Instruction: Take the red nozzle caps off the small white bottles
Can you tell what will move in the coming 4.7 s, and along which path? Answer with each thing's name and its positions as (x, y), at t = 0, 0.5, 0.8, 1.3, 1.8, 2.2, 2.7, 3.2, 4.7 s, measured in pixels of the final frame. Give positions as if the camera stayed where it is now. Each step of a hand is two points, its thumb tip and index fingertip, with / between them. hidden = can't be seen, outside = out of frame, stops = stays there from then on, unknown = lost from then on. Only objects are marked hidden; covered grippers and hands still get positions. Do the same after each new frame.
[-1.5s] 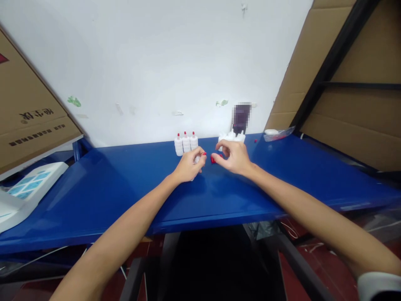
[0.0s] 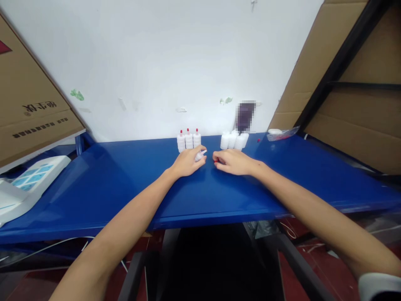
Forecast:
white nozzle lid: (200, 155) (201, 155) (201, 155) (201, 155) (204, 159) (229, 142) (236, 159) (246, 169) (229, 147)
right hand: (217, 164)/(218, 164) (218, 165)/(218, 163) (218, 163)/(219, 162) (217, 162)/(220, 162) (209, 162)/(212, 163) (228, 141)/(232, 148) (233, 143)/(232, 146) (236, 169)/(235, 163) (233, 146)/(227, 142)

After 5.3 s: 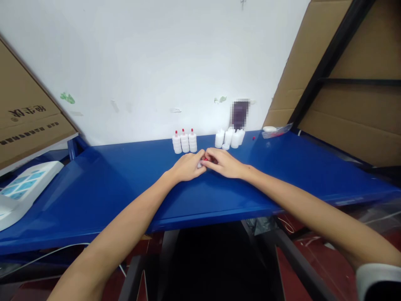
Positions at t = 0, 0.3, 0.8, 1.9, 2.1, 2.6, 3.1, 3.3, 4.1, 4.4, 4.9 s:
small red nozzle cap: (204, 159) (205, 158) hidden (215, 161) stops
right hand: (203, 161)/(212, 162) (204, 162)/(210, 164) (220, 139)/(225, 148) (218, 165)/(216, 164) (217, 164)/(217, 162) stops

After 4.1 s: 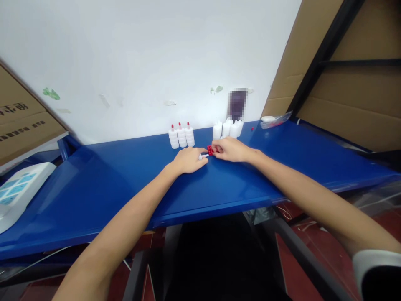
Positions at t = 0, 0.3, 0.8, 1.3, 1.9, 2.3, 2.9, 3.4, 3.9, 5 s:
stack of white nozzle lids: (200, 157) (199, 157) (199, 158) (198, 157) (198, 158) (197, 157) (192, 153) (186, 151) (186, 149) hidden
white nozzle lid: (202, 156) (201, 156) (201, 157) (200, 156) (200, 157) (199, 156) (212, 135) (224, 134) (225, 137) (226, 138)
white nozzle lid: hidden hidden hidden hidden hidden hidden (194, 152) (186, 146) (186, 144) hidden
small red nozzle cap: hidden hidden hidden hidden hidden hidden (198, 150) (192, 144) (186, 137) hidden
left hand: (206, 159)/(208, 153) (205, 159)/(207, 153) (204, 159)/(208, 154) (204, 159)/(208, 154) (204, 159)/(208, 155) (203, 158)/(206, 154) (204, 150)/(200, 139) (188, 137)/(189, 146) (189, 139)/(193, 140) (204, 148)/(202, 159)
right hand: (216, 155)/(217, 154) (216, 155)/(217, 154) (216, 155)/(217, 153) (216, 155)/(217, 154) (217, 155)/(217, 154) (211, 154)/(213, 154) (217, 133)/(219, 140) (227, 130)/(227, 134) (226, 133)/(229, 137) (197, 165)/(204, 169)

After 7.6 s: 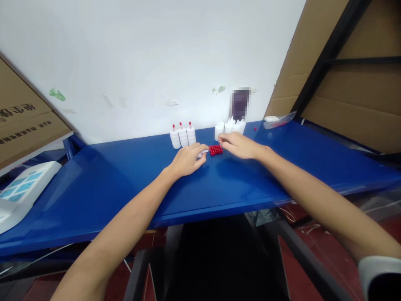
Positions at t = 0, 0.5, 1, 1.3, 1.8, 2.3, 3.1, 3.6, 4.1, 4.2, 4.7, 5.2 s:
small red nozzle cap: (220, 144) (220, 150) (220, 154) (219, 154) (220, 152) (221, 153) (221, 153) stops
left hand: (204, 154)/(209, 152) (204, 158)/(208, 158) (206, 160)/(207, 161) stops
right hand: (221, 144)/(226, 147) (219, 153)/(226, 154) (221, 157)/(226, 158) (223, 157)/(223, 157) (222, 154)/(220, 153) (225, 155)/(222, 154) (225, 155)/(221, 155) (222, 157)/(221, 159) (220, 155)/(217, 153) (221, 155)/(216, 153) (223, 157)/(219, 159) (222, 156)/(218, 155)

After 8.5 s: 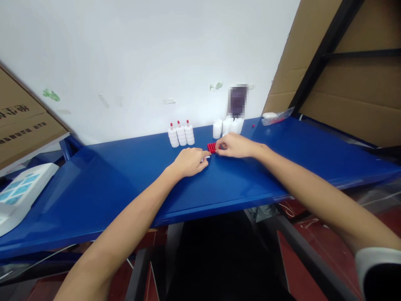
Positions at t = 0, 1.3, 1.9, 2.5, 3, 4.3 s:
stack of white nozzle lids: (202, 159) (195, 150) hidden hidden hidden (197, 154)
white nozzle lid: (205, 157) (207, 139) (227, 132) stops
small red nozzle cap: hidden (199, 147) (201, 145) (202, 143) (207, 148) (223, 151)
left hand: (205, 160)/(210, 157) (204, 148)/(202, 134) (204, 145)/(201, 159) (202, 146)/(204, 149) (206, 148)/(203, 157) (202, 150)/(200, 158)
right hand: (219, 153)/(219, 154) (214, 135)/(215, 140) (227, 125)/(230, 130) (205, 151)/(204, 147) (205, 152)/(211, 156) (226, 156)/(228, 153)

